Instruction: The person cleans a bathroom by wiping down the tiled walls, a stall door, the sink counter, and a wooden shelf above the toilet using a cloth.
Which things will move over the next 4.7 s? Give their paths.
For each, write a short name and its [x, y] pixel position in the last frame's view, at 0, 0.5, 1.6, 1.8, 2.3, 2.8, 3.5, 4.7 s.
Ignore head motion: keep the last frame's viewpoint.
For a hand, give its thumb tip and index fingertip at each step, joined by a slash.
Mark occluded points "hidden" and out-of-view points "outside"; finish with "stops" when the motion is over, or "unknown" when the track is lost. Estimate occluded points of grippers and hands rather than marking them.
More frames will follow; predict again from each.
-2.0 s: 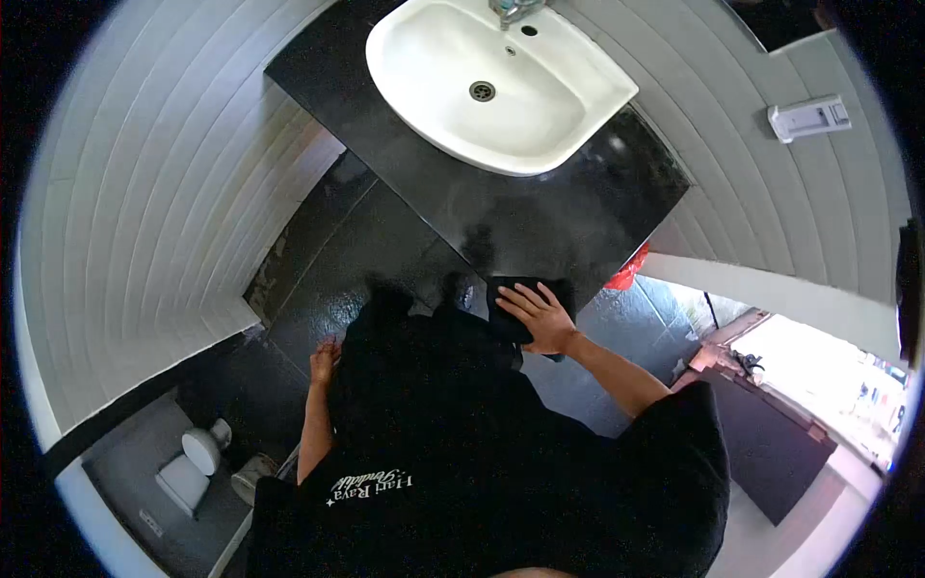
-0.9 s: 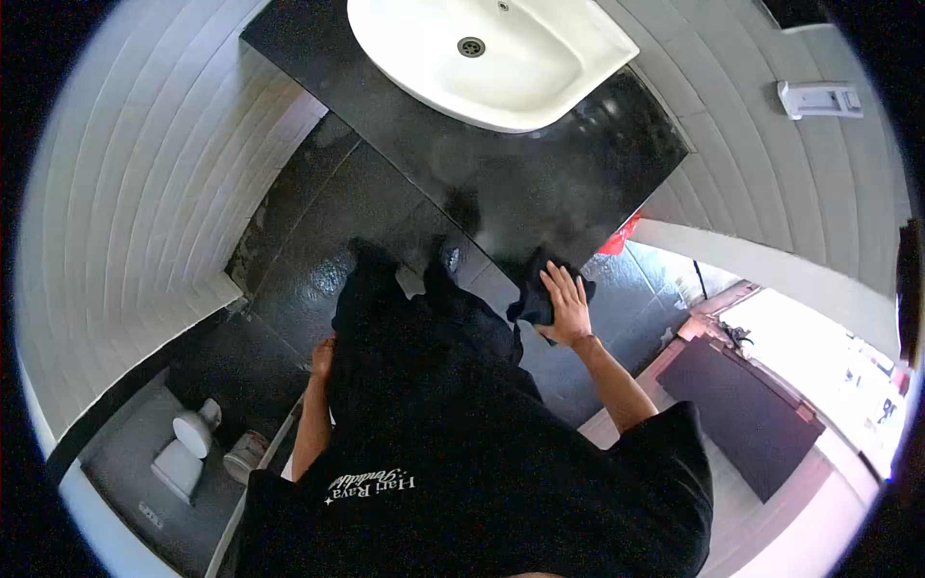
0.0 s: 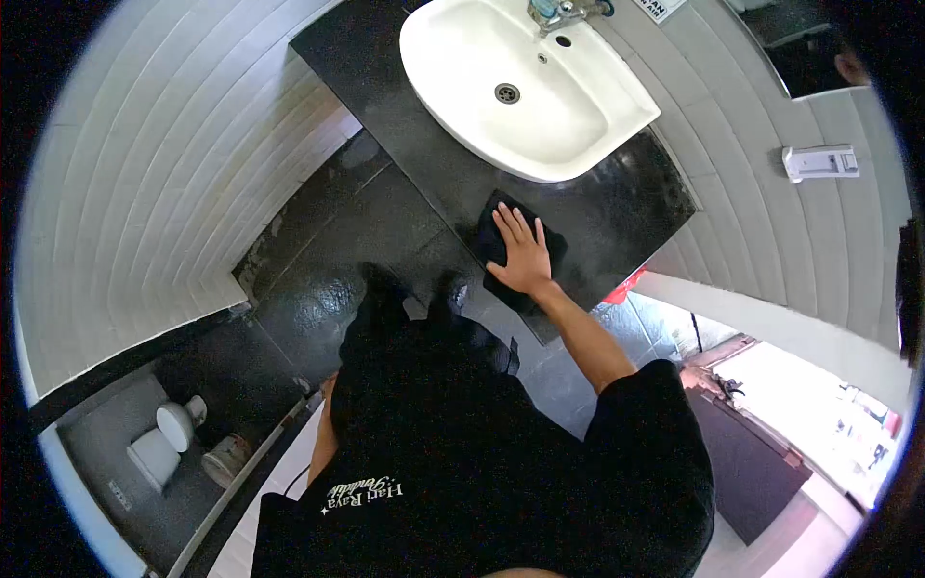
black cleaning cloth: [516, 246] [512, 241] [384, 137] [351, 110] [189, 214] [276, 137] [367, 81] [268, 94]
smartphone: hidden hidden outside outside outside outside outside [178, 183]
left hand: [338, 370]/[341, 364] [335, 370]/[338, 366] [295, 323]/[303, 322] [272, 320]/[281, 319] [173, 233]/[180, 225] [263, 106]/[271, 103] [437, 3]/outside [185, 196]/[185, 196]
right hand: [495, 263]/[504, 210] [491, 253]/[505, 204] [369, 158]/[362, 108] [340, 128]/[343, 90] [199, 173]/[187, 189] [298, 102]/[275, 108] [403, 55]/[385, 63] [270, 55]/[258, 74]

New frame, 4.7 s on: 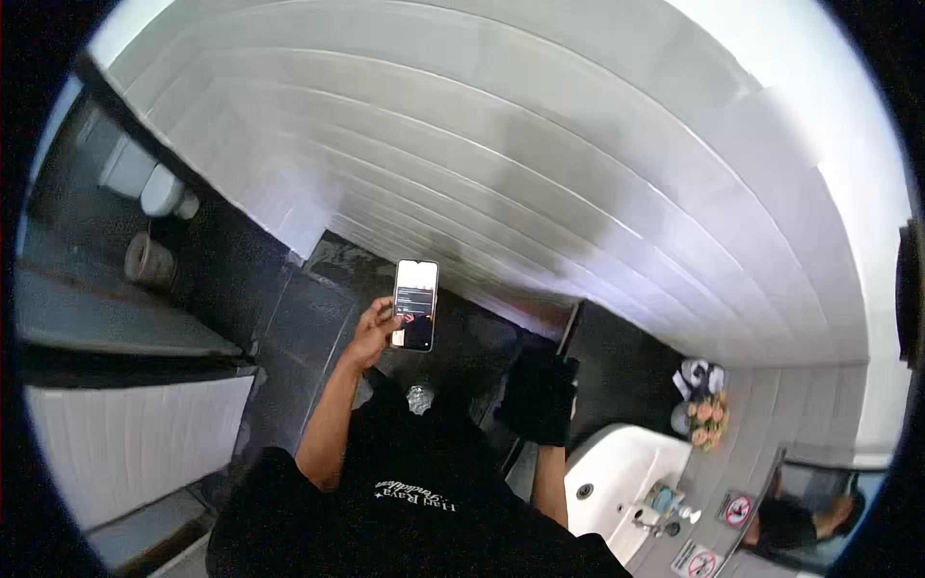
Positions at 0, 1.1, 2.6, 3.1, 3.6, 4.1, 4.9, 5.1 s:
black cleaning cloth: [539, 397] [311, 62] [118, 51] [158, 81] hidden hidden [179, 119] [158, 123]
smartphone: [415, 305] [116, 390] [188, 441] [160, 392] hidden hidden hidden hidden
left hand: [403, 317]/[401, 300] [121, 392]/[124, 370] [179, 403]/[197, 409] [155, 369]/[172, 378] [126, 371]/[135, 369] [142, 343]/[142, 345] [133, 242]/[141, 238] [137, 220]/[143, 218]
right hand: [580, 379]/[558, 365] [297, 27]/outside unknown

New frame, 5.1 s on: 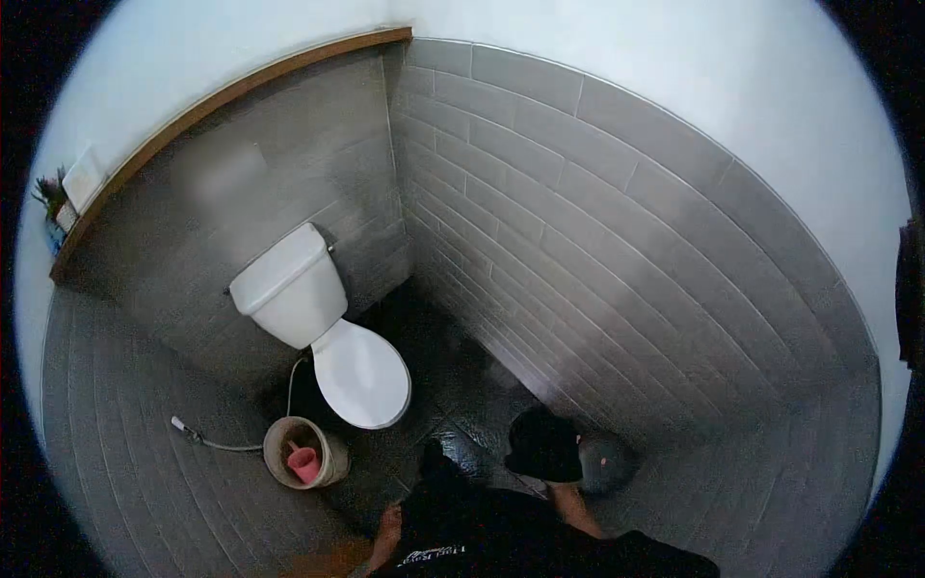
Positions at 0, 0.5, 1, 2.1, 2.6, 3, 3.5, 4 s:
black cleaning cloth: [545, 445] [477, 314] [547, 333] [820, 377] [728, 239] [569, 148] [629, 180] [789, 331]
left hand: [400, 510]/[401, 500] [444, 306]/[444, 279] [557, 309]/[548, 291] [652, 338]/[656, 324] [638, 279]/[643, 268] [555, 163]/[541, 144] [601, 207]/[602, 184] [696, 287]/[682, 233]
right hand: [557, 422]/[533, 420] [525, 303]/[488, 288] [589, 342]/[556, 314] [821, 361]/[819, 400] [689, 235]/[728, 238] [535, 155]/[545, 131] [598, 182]/[614, 165] [765, 321]/[799, 335]

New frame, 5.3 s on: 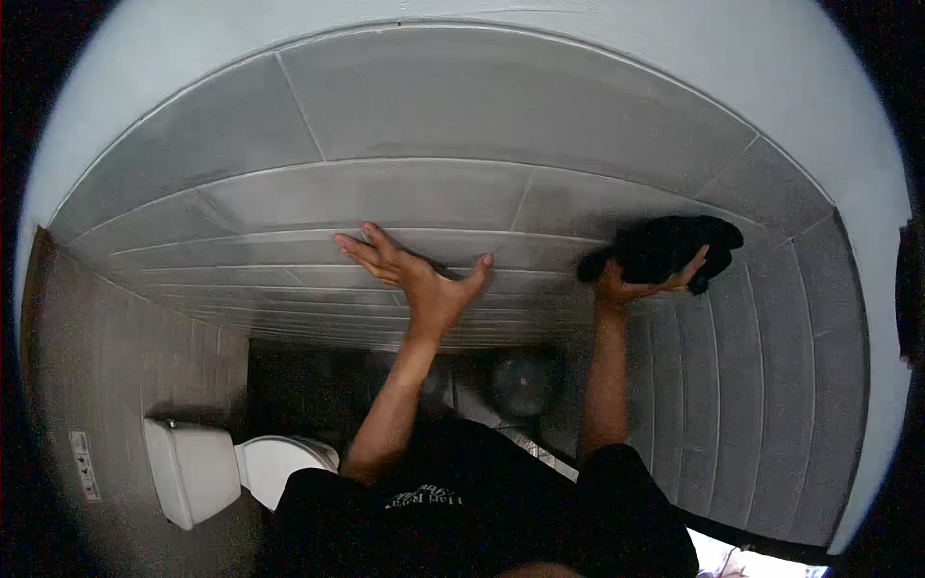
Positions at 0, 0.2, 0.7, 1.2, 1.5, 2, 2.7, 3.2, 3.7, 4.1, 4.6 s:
black cleaning cloth: [665, 249] [665, 249] [665, 248] [664, 250] [664, 250] [655, 244] [203, 184] [106, 223] hidden hidden hidden
right hand: [612, 241]/[679, 247] [612, 242]/[679, 244] [609, 248]/[677, 242] [614, 248]/[684, 255] [610, 248]/[679, 244] [609, 241]/[680, 267] [196, 233]/[171, 201] [130, 250]/[88, 242] unknown

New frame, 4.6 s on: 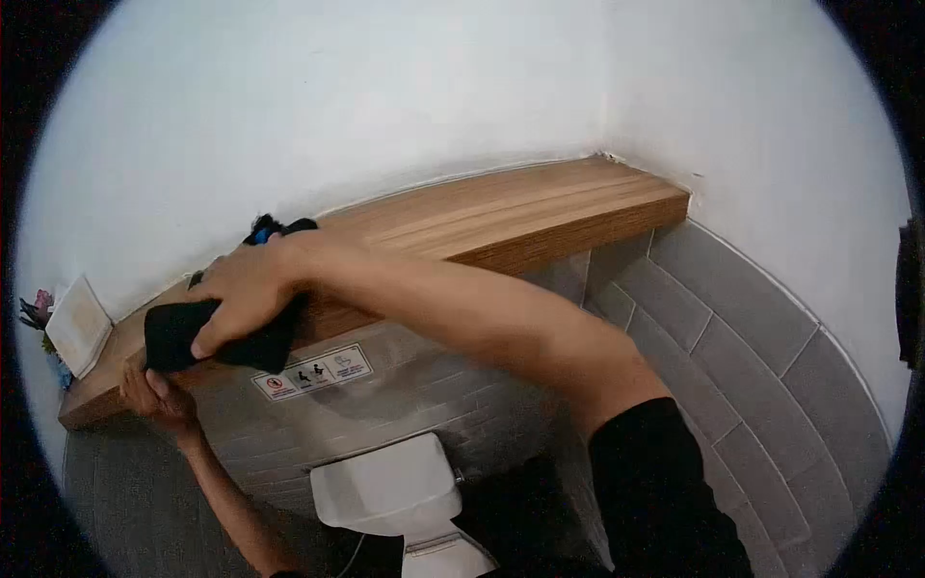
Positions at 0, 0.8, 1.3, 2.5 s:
black cleaning cloth: [231, 315] [544, 179] [547, 170] [378, 258]
left hand: [145, 369]/[147, 347] [150, 370]/[150, 344] [161, 376]/[151, 348] [106, 404]/[87, 380]
right hand: [206, 353]/[199, 295] [507, 184]/[533, 168] [514, 155]/[548, 157] [314, 270]/[370, 227]

